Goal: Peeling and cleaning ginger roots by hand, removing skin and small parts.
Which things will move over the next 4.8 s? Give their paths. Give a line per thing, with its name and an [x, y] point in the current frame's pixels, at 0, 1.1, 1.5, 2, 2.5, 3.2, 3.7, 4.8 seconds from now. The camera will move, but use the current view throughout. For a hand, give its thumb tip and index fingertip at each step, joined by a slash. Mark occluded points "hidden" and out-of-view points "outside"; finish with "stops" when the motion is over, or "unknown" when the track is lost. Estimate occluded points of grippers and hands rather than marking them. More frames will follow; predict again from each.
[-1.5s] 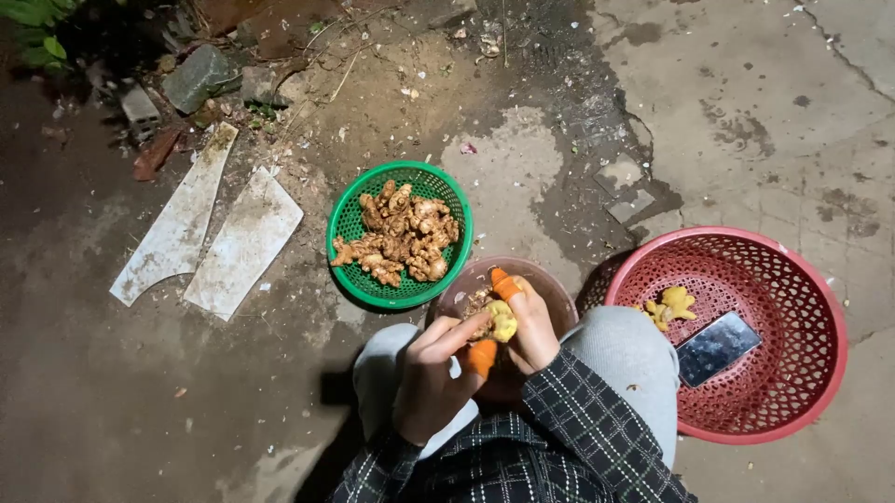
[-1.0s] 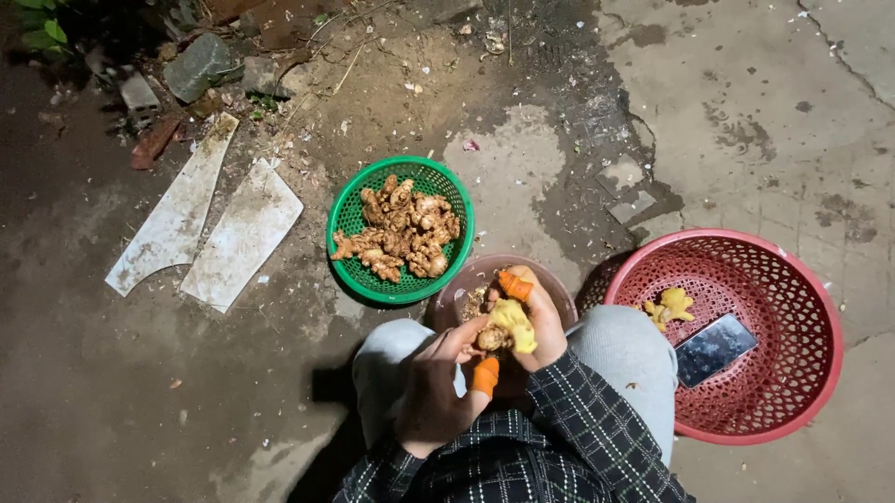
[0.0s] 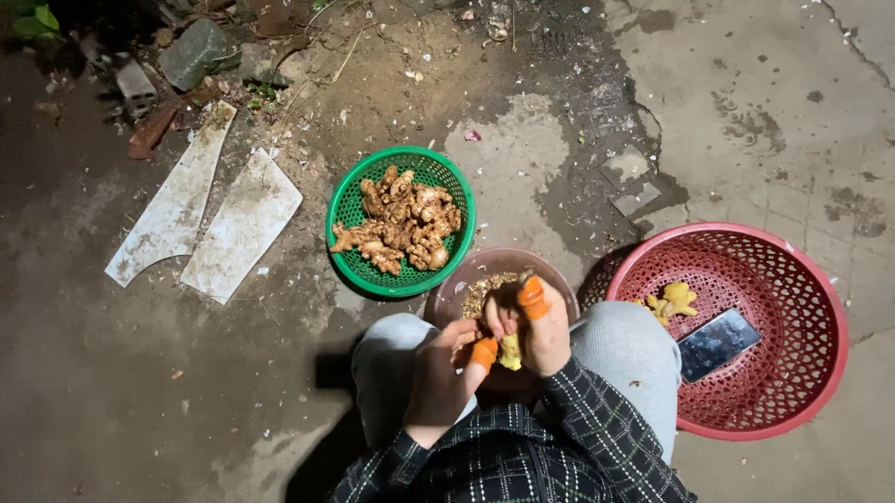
large knobby peeled ginger root: [509, 348] [486, 322] [497, 316] [494, 329] [491, 347] [470, 317] [472, 313] [469, 307]
left hand: [480, 365]/[480, 326] [460, 271]/[477, 308] [469, 290]/[479, 314] [493, 302]/[492, 287] [474, 274]/[471, 296] [447, 267]/[450, 286] [454, 272]/[456, 283] [447, 278]/[453, 280]
right hand: [531, 283]/[518, 326] [487, 277]/[501, 299] [506, 261]/[493, 274] [496, 281]/[493, 283] [482, 248]/[483, 258] [492, 325]/[485, 288] [496, 323]/[494, 282] [528, 317]/[501, 283]

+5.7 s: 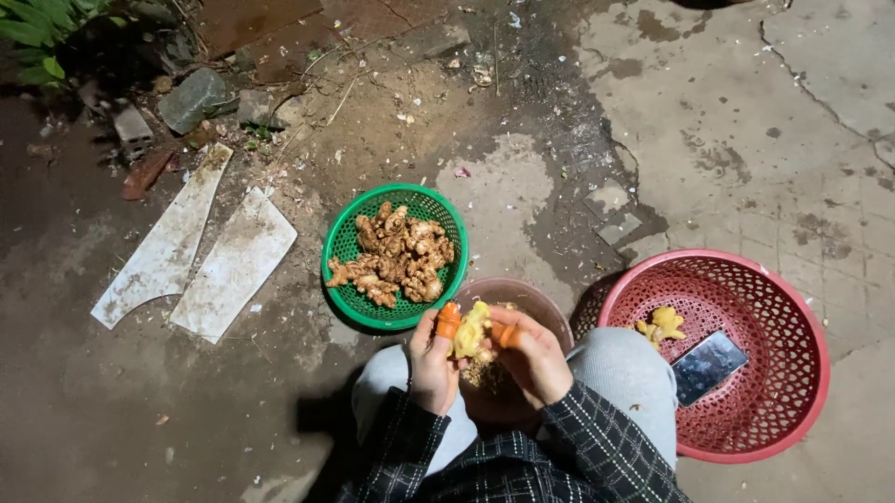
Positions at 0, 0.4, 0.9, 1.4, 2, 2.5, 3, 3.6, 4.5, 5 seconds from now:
large knobby peeled ginger root: [471, 333] [473, 338] [471, 353] [477, 357] [470, 355] [469, 362] [472, 365] [471, 366] [477, 368] [479, 373]
left hand: [449, 322]/[446, 318] [450, 326]/[445, 316] [452, 313]/[469, 332] [467, 313]/[468, 327] [459, 297]/[472, 312] [454, 303]/[472, 328] [454, 311]/[473, 335] [453, 316]/[466, 337] [475, 318]/[480, 339] [468, 336]/[476, 339]
right hand: [502, 339]/[486, 308] [504, 349]/[491, 316] [487, 359]/[481, 333] [495, 361]/[481, 327] [503, 365]/[486, 332] [494, 353]/[482, 339] [495, 356]/[486, 341] [505, 360]/[483, 339] [500, 369]/[486, 341] [488, 357]/[484, 329]

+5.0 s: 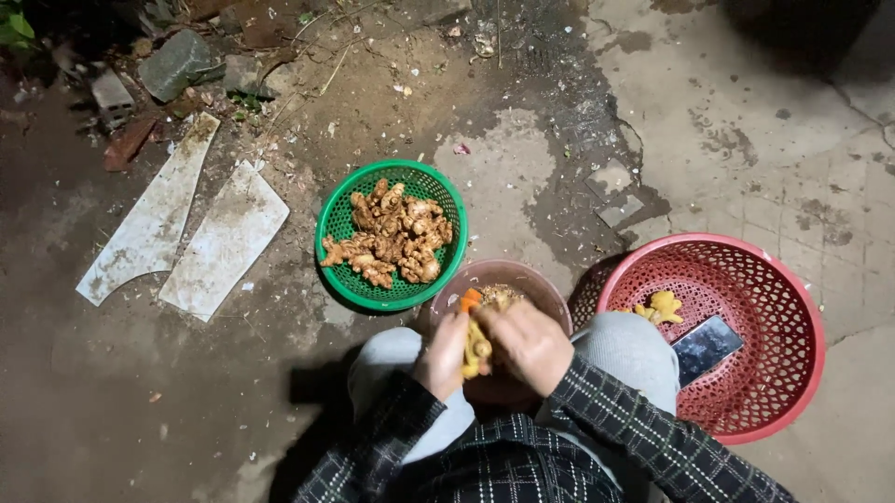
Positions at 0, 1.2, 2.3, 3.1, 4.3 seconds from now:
large knobby peeled ginger root: [475, 348] [467, 348] [465, 336] [461, 311] [453, 332]
left hand: [463, 311]/[471, 314] [458, 309]/[470, 317] [445, 290]/[455, 315] [433, 263]/[440, 296] [432, 278]/[442, 313]
right hand: [486, 333]/[482, 305] [485, 338]/[474, 312] [488, 360]/[474, 334] [478, 359]/[478, 318] [489, 351]/[468, 331]

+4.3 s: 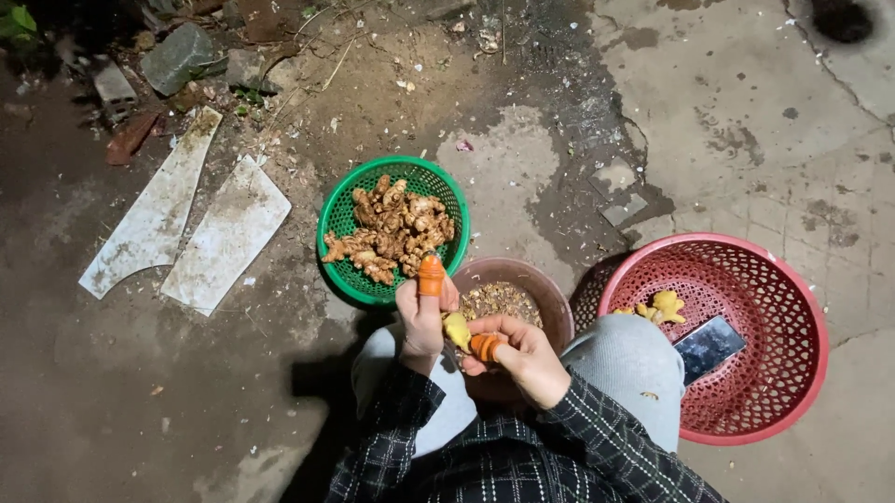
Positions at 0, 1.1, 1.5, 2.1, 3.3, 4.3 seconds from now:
large knobby peeled ginger root: [456, 328] [444, 322] [430, 333] [424, 339] [469, 305] [628, 289]
left hand: [435, 274]/[445, 309] [428, 259]/[441, 274] [401, 266]/[412, 278] [380, 255]/[409, 283] [433, 303]/[436, 284] [468, 295]/[488, 299]
right hand: [491, 347]/[471, 328] [479, 350]/[467, 327] [465, 358]/[456, 334] [486, 370]/[463, 334] [488, 328]/[484, 275] [615, 335]/[613, 306]

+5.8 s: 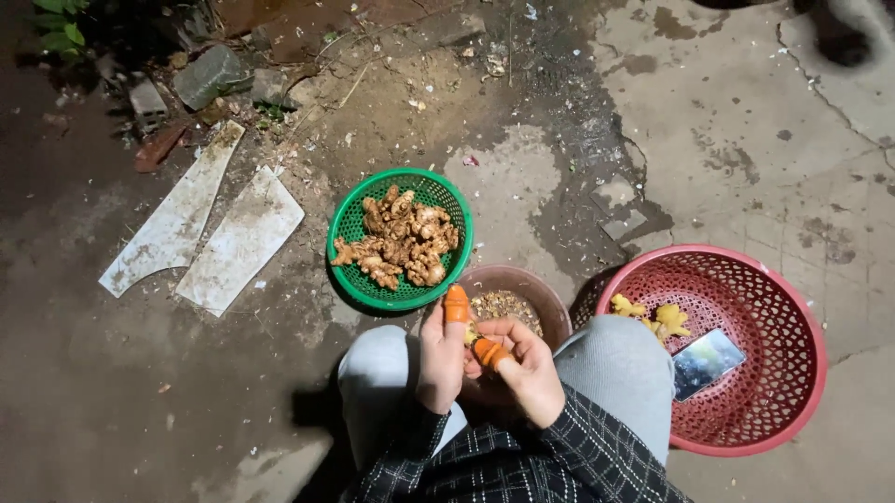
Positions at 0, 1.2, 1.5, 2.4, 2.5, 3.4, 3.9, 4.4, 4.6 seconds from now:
small ginger knob: [470, 337] [467, 339] [466, 340] [500, 332] [506, 328] [502, 341] stops
left hand: [454, 301]/[469, 315] [472, 312]/[461, 323] [457, 316]/[457, 320] [487, 333]/[489, 319] [489, 345]/[495, 325] [490, 373]/[495, 339] [488, 372]/[494, 338] [486, 373]/[492, 341] [485, 378]/[493, 348]
right hand: [490, 356]/[479, 330] [486, 367]/[476, 339] [486, 359]/[472, 337] [518, 300]/[507, 311] [524, 301]/[512, 314] [512, 309]/[510, 331] [518, 302]/[504, 322] [519, 309]/[503, 329] [517, 320]/[501, 335]

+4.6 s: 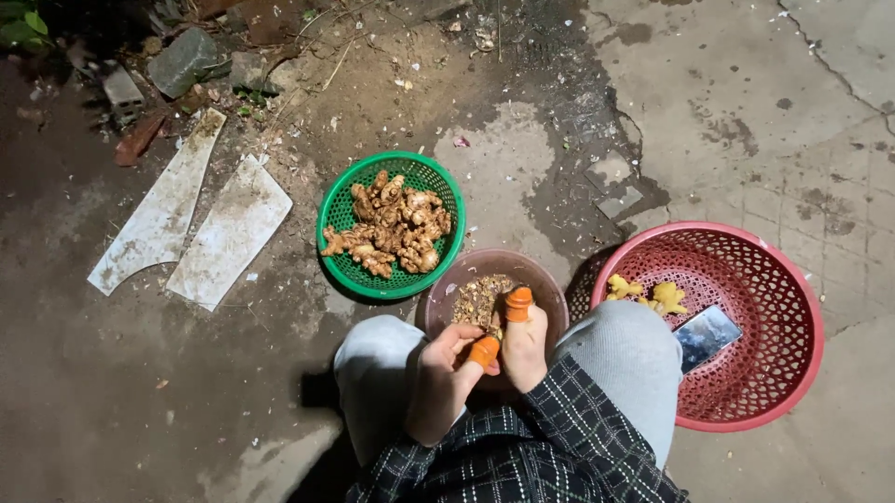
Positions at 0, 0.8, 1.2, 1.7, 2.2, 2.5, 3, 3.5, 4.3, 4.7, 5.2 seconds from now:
small ginger knob: [495, 333] [494, 334] [492, 336] [493, 340] [494, 345] [489, 352] hidden hidden [488, 341] [484, 343] [484, 347]
left hand: [479, 369]/[486, 338] [483, 370]/[482, 332] [487, 357]/[485, 338] [480, 364]/[485, 337] [480, 371]/[489, 333] [475, 358]/[477, 336] [494, 360]/[497, 332] [478, 366]/[478, 343] [459, 358]/[480, 336] [477, 366]/[481, 336] [467, 356]/[471, 339]
right hand: [510, 308]/[495, 323] [508, 304]/[496, 319] [505, 309]/[491, 329] [504, 304]/[492, 327] [500, 303]/[496, 326] [493, 324]/[495, 339] [512, 304]/[495, 326] [496, 315]/[484, 332] [501, 310]/[477, 331] [494, 323]/[483, 340] [490, 337]/[468, 329]

